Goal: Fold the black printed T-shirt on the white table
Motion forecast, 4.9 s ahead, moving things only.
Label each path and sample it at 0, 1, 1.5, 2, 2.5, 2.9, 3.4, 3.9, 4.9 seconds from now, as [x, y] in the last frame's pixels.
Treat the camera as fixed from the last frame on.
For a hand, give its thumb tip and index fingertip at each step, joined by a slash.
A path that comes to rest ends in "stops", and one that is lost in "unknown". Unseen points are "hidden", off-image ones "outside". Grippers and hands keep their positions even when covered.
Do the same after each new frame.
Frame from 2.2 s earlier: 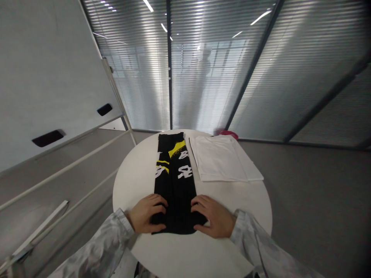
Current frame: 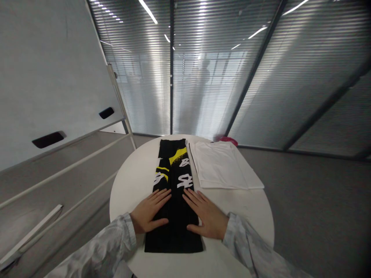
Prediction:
left hand: [199, 225]/[206, 199] [194, 149]/[192, 150] [188, 148]/[187, 151] [191, 148]/[190, 150] [194, 148]/[192, 150] [190, 147]/[190, 148] [204, 153]/[203, 146] [196, 152]/[194, 146] [205, 184]/[205, 169]
right hand: [221, 231]/[214, 198] [216, 147]/[218, 148] [221, 148]/[222, 147] [222, 146]/[221, 147] [221, 147]/[221, 147] [217, 149]/[218, 150] [211, 150]/[208, 144] [204, 159]/[205, 151] [218, 245]/[207, 208]

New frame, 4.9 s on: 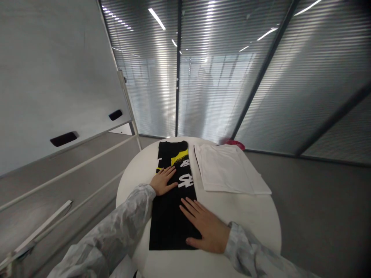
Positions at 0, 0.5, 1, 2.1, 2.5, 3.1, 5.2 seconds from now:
black printed T-shirt: [174, 192] [174, 192] [174, 192] [174, 180] [185, 199] [183, 198] [181, 170]
left hand: [209, 185]/[210, 170] [208, 183]/[210, 170] [195, 228]/[206, 199] [191, 210]/[198, 204] [196, 236]/[201, 230] [200, 235]/[208, 227] [197, 156]/[195, 160]
right hand: [221, 246]/[211, 209] [225, 240]/[213, 225] [227, 259]/[214, 216] [229, 218]/[220, 207] [246, 249]/[241, 238] [239, 248]/[232, 233] [224, 159]/[224, 155]

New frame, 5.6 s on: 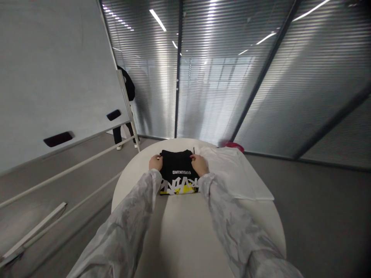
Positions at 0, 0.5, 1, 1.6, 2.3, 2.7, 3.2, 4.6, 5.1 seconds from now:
left hand: [193, 157]/[193, 157] [201, 179]/[198, 167] [197, 178]/[192, 177] [193, 173]/[189, 172] [194, 171]/[191, 175] [193, 172]/[190, 176] [195, 171]/[193, 174] [197, 157]/[194, 161] [195, 157]/[193, 160]
right hand: [226, 159]/[222, 157] [213, 193]/[213, 178] [214, 191]/[214, 187] [222, 182]/[223, 179] [230, 182]/[226, 177] [230, 178]/[227, 175] [228, 177]/[226, 173] [226, 160]/[227, 159] [226, 161]/[225, 157]

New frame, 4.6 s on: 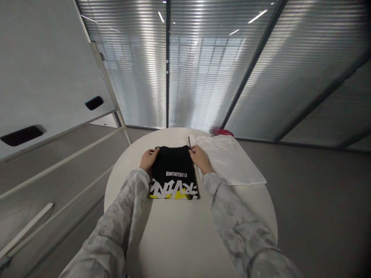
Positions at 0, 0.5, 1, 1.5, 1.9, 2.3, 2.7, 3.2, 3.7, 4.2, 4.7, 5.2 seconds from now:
black printed T-shirt: [174, 173] [173, 174] [174, 174] [173, 175] [173, 174] [173, 174] [173, 174] [172, 175] [173, 183] [173, 185] [173, 181] [170, 164]
left hand: [190, 150]/[188, 155] [188, 150]/[187, 154] [189, 151]/[188, 154] [187, 150]/[185, 149] [198, 161]/[196, 152] [202, 181]/[203, 164] [189, 184]/[193, 171] [185, 201]/[192, 186] [179, 209]/[182, 208] [188, 168]/[182, 164] [194, 166]/[189, 153] [188, 144]/[185, 137]
right hand: [222, 152]/[222, 150] [221, 152]/[220, 148] [221, 153]/[220, 149] [216, 153]/[214, 149] [207, 167]/[212, 154] [206, 186]/[207, 167] [212, 194]/[212, 174] [224, 200]/[216, 186] [231, 209]/[221, 205] [221, 169]/[225, 163] [217, 163]/[218, 151] [217, 141]/[218, 133]

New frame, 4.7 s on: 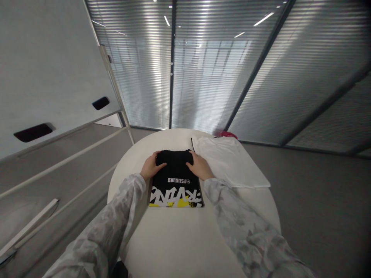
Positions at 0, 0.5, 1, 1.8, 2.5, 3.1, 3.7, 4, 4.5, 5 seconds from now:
black printed T-shirt: [176, 178] [174, 162] [175, 172] [176, 172] [176, 169] stops
left hand: [197, 165]/[192, 152] [192, 143]/[189, 136] [188, 182]/[194, 180] [191, 149]/[190, 150] [193, 150]/[192, 150] [196, 154]/[193, 149] [191, 148]/[191, 147] [191, 146]/[191, 146] [200, 152]/[198, 145] [192, 147]/[189, 149]
right hand: [219, 163]/[221, 151] [220, 141]/[222, 133] [225, 185]/[220, 184] [224, 150]/[222, 150] [222, 151]/[221, 148] [224, 150]/[222, 150] [223, 152]/[221, 151] [223, 152]/[220, 152] [216, 149]/[215, 142] [217, 146]/[217, 143]

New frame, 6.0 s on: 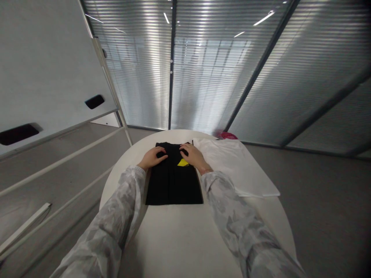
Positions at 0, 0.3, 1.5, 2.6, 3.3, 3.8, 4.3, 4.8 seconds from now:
black printed T-shirt: [174, 174] [174, 172] [174, 172] [172, 189] [170, 190] [170, 195] [169, 186] [169, 182]
left hand: [198, 156]/[198, 153] [197, 157]/[197, 148] [191, 155]/[189, 148] [192, 195]/[194, 174] [179, 225]/[191, 221] [176, 245]/[188, 229] [183, 180]/[183, 184] [190, 157]/[185, 159]
right hand: [214, 152]/[211, 149] [211, 155]/[210, 146] [211, 155]/[216, 147] [207, 202]/[209, 176] [229, 227]/[219, 217] [235, 234]/[227, 229] [230, 182]/[228, 179] [220, 156]/[220, 150]

